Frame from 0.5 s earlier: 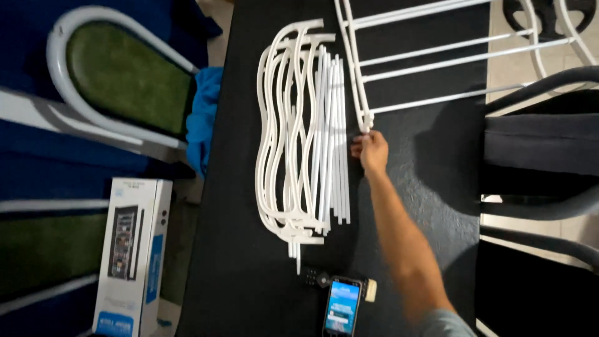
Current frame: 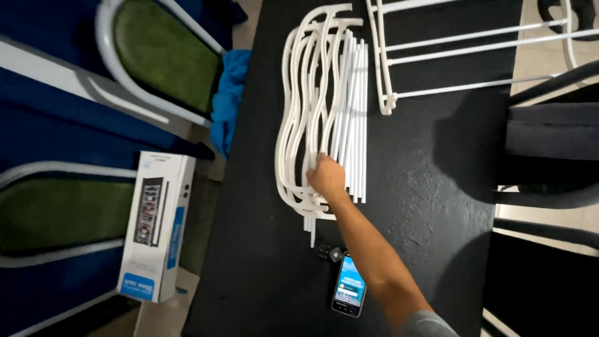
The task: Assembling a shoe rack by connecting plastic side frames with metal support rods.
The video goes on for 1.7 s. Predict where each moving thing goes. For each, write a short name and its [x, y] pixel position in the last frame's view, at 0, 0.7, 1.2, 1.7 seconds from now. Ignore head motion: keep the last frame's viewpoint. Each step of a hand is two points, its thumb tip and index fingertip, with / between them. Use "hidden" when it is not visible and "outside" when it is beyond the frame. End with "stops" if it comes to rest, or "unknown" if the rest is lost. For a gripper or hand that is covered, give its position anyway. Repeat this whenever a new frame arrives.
white wavy plastic side frame: [318, 120] [146, 260] outside outside
right hand: [310, 172]/[319, 165] outside outside outside

